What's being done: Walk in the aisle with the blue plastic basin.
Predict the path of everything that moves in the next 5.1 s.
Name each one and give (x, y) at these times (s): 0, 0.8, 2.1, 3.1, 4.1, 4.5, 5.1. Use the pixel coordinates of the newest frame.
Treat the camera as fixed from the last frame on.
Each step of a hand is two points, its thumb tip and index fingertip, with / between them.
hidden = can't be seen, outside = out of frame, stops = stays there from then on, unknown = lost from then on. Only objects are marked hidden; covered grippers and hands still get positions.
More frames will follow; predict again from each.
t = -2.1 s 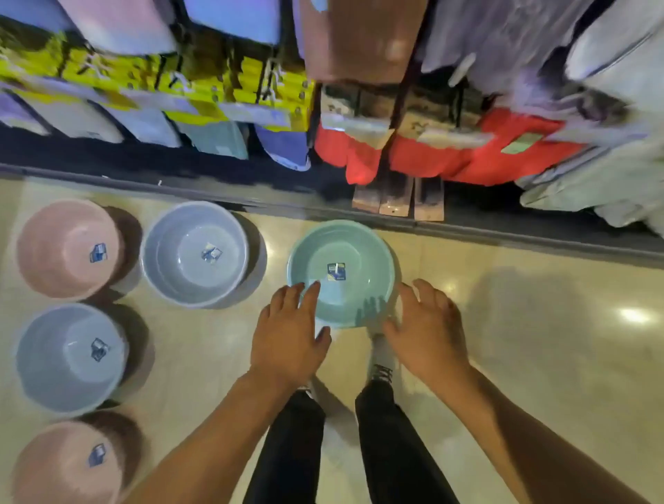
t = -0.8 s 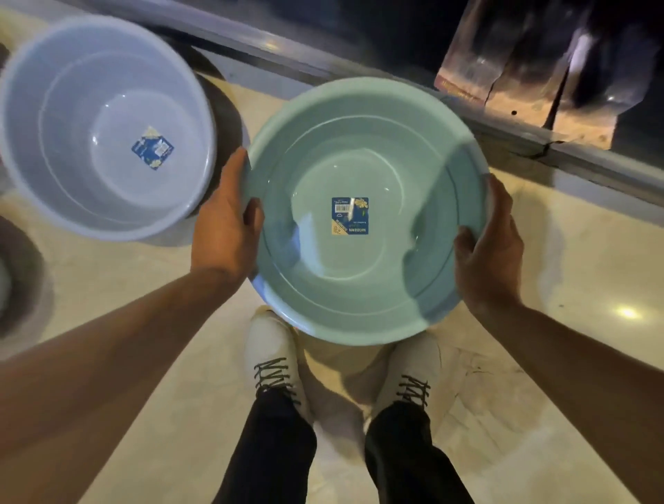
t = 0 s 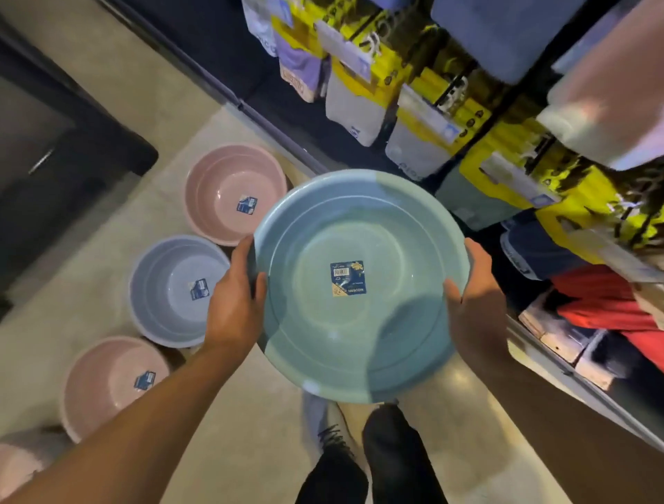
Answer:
teal-blue plastic basin: (359, 285) (336, 274) (213, 196) (226, 195) (201, 162) (108, 172) (49, 279)
left hand: (261, 273)/(251, 234) (280, 268)/(280, 248) (113, 209)/(90, 177) (172, 211)/(161, 194) (139, 186)/(124, 169) (23, 214)/outside outside
right hand: (451, 286)/(460, 239) (387, 274)/(398, 254) (297, 155)/(303, 122) (271, 176)/(272, 162) (246, 139)/(244, 124) (165, 128)/(161, 116) (97, 213)/(86, 198)

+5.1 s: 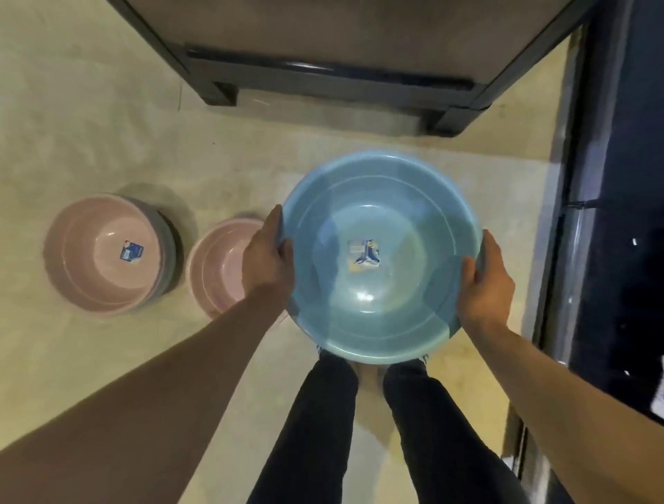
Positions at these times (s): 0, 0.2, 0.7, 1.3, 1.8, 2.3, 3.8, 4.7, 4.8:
teal-blue plastic basin: (379, 257) (369, 259) (370, 262) (374, 260) (266, 272) (201, 276) (78, 275) (71, 253) (82, 249)
left hand: (283, 241)/(273, 206) (294, 250)/(291, 219) (309, 262)/(307, 233) (308, 249)/(302, 222) (173, 288)/(152, 263) (132, 303)/(116, 280) outside (25, 299)/(3, 282) (45, 292)/(15, 278)
right hand: (475, 261)/(477, 233) (437, 268)/(445, 241) (413, 278)/(427, 256) (425, 259)/(440, 238) (344, 228)/(351, 204) (261, 235)/(261, 214) (155, 212)/(150, 184) (117, 224)/(112, 197) (122, 230)/(119, 199)

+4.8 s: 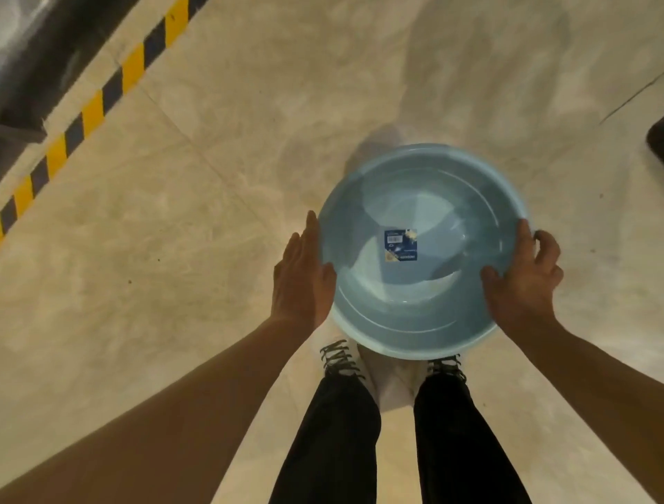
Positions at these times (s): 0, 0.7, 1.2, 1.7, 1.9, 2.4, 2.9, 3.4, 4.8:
left hand: (326, 260)/(306, 212) (331, 244)/(314, 215) (331, 230)/(322, 197) unknown
right hand: (490, 266)/(523, 223) (513, 246)/(527, 215) (513, 230)/(509, 201) unknown

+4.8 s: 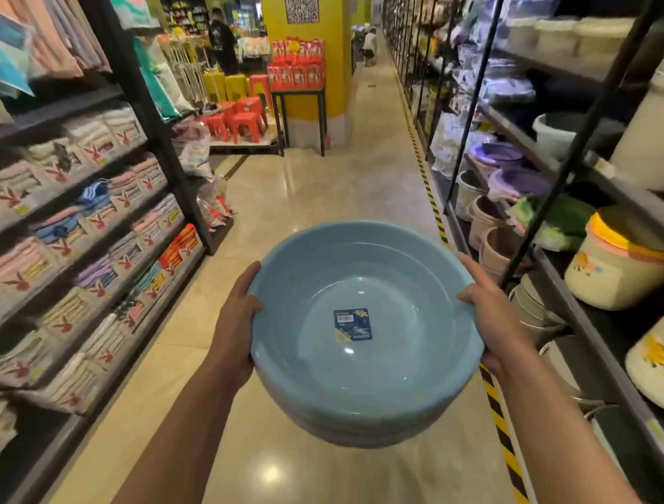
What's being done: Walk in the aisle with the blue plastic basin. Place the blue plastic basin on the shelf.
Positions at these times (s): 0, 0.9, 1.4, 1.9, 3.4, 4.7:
teal-blue plastic basin: (366, 325) (368, 156) (385, 118) (406, 105) (485, 83) (492, 84)
left hand: (267, 308)/(266, 263) (330, 146)/(333, 129) (356, 112)/(354, 103) (383, 96)/(386, 88) (482, 74)/(495, 67) (491, 72)/(498, 69)
right hand: (458, 297)/(447, 256) (412, 152)/(416, 134) (416, 116)/(416, 101) (434, 107)/(439, 98) (500, 85)/(512, 77) (511, 88)/(518, 82)

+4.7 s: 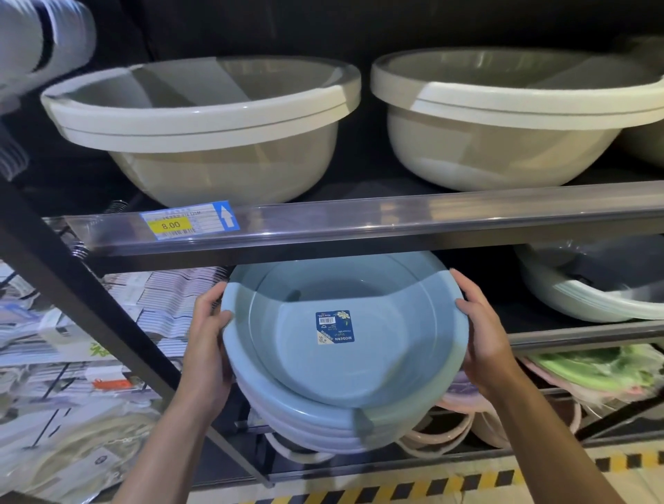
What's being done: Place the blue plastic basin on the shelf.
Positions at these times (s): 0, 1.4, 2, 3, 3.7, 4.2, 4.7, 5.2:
teal-blue plastic basin: (344, 341) (343, 327) (341, 320) (337, 303) (334, 301) (333, 295) (332, 289) (332, 288)
left hand: (230, 315)/(234, 286) (232, 323)/(229, 304) (250, 325)/(252, 299) (283, 302)/(250, 269) (319, 332)/(283, 290) (320, 327)/(290, 291) (325, 331)/(300, 302) (322, 341)/(297, 311)
right hand: (454, 302)/(444, 274) (456, 300)/(449, 277) (453, 309)/(435, 291) (413, 296)/(422, 261) (394, 318)/(422, 281) (389, 315)/(410, 285) (359, 319)/(385, 294) (353, 335)/(379, 305)

